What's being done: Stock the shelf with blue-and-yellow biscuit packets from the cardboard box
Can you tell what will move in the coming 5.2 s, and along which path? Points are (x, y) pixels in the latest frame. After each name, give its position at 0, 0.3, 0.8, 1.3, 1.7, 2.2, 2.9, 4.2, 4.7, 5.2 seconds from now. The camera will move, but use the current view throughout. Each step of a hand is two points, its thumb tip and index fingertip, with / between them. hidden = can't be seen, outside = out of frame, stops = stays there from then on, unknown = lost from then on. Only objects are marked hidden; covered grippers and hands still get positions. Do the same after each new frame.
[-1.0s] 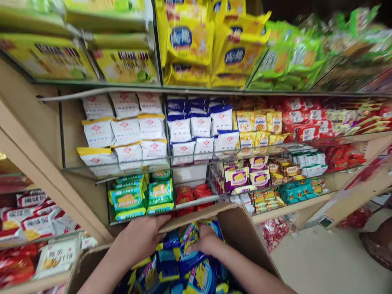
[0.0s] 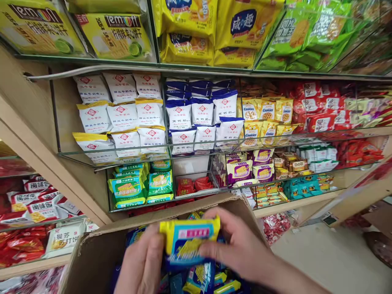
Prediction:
blue-and-yellow biscuit packet: (190, 243) (193, 172) (183, 169) (185, 170) (184, 168) (182, 172) (182, 172) hidden hidden hidden
blue-and-yellow biscuit packet: hidden hidden hidden hidden hidden (192, 270) (187, 281) hidden hidden (182, 172)
left hand: (158, 228)/(168, 220) (151, 203)/(152, 203) (153, 207)/(153, 207) (155, 206)/(153, 206) (151, 201)/(150, 203) (153, 199)/(149, 205) (147, 207)/(148, 204) (157, 195)/(158, 197) stops
right hand: (203, 243)/(203, 223) (198, 174)/(199, 168) (185, 166)/(189, 166) (186, 168)/(191, 168) (188, 167)/(191, 167) (196, 185)/(199, 185) outside/(190, 263) unknown

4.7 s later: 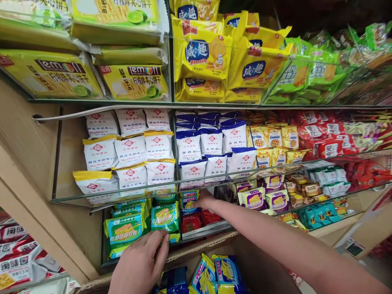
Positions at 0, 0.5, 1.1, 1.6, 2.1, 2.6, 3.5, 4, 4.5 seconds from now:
blue-and-yellow biscuit packet: hidden hidden hidden outside (199, 268) (210, 203) (191, 206) (191, 208) (194, 218)
left hand: (167, 240)/(166, 241) (167, 236)/(164, 239) (169, 241)/(166, 243) (173, 258)/(180, 251) (179, 242)/(184, 260) (167, 260)/(172, 243) (166, 252)/(172, 247) (166, 252)/(171, 246) (169, 253)/(172, 247)

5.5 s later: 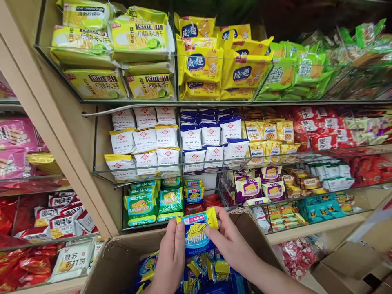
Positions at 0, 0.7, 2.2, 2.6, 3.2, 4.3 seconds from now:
blue-and-yellow biscuit packet: (198, 232) (205, 192) (196, 196) stops
blue-and-yellow biscuit packet: hidden hidden hidden hidden (206, 245) (221, 236)
left hand: (182, 227)/(181, 219) (166, 210)/(166, 206) (169, 215)/(169, 211) (171, 218)/(170, 214) (196, 223)/(203, 230) (200, 242)/(199, 231)
right hand: (208, 225)/(207, 214) (208, 196)/(209, 185) unknown

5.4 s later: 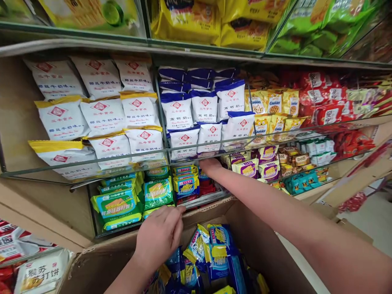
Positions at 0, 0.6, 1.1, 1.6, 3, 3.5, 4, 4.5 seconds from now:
blue-and-yellow biscuit packet: hidden hidden (195, 243) (200, 252) (190, 278) (209, 292) (219, 237) (205, 175)
left hand: (179, 217)/(184, 211) (178, 216)/(183, 211) (180, 224)/(185, 216) (181, 218)/(186, 210) (180, 243)/(186, 222) (204, 254)/(200, 221) (218, 240)/(208, 197) (199, 184)/(198, 168)
right hand: (200, 168)/(201, 165) (207, 208)/(206, 207) (209, 262)/(198, 242) (223, 252)/(209, 229) (217, 278)/(208, 256) (217, 276)/(206, 243) (235, 227)/(222, 202) (212, 171)/(210, 167)

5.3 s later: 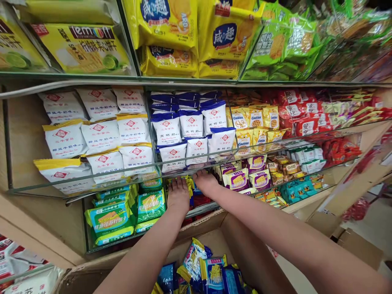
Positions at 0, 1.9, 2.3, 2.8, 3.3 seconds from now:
blue-and-yellow biscuit packet: (192, 185) (202, 184) stops
blue-and-yellow biscuit packet: hidden (245, 282) (236, 281) (215, 285) (212, 275)
right hand: (200, 181)/(197, 179) (238, 247)/(232, 242) (224, 233)/(231, 246) outside/(229, 284) (220, 269)/(217, 244)

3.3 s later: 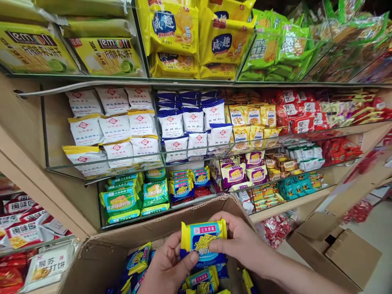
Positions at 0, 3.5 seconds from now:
blue-and-yellow biscuit packet: (204, 243) (205, 174)
left hand: (197, 248)/(197, 229) (194, 221)/(217, 232)
right hand: (211, 239)/(210, 222) (212, 256)/(204, 229)

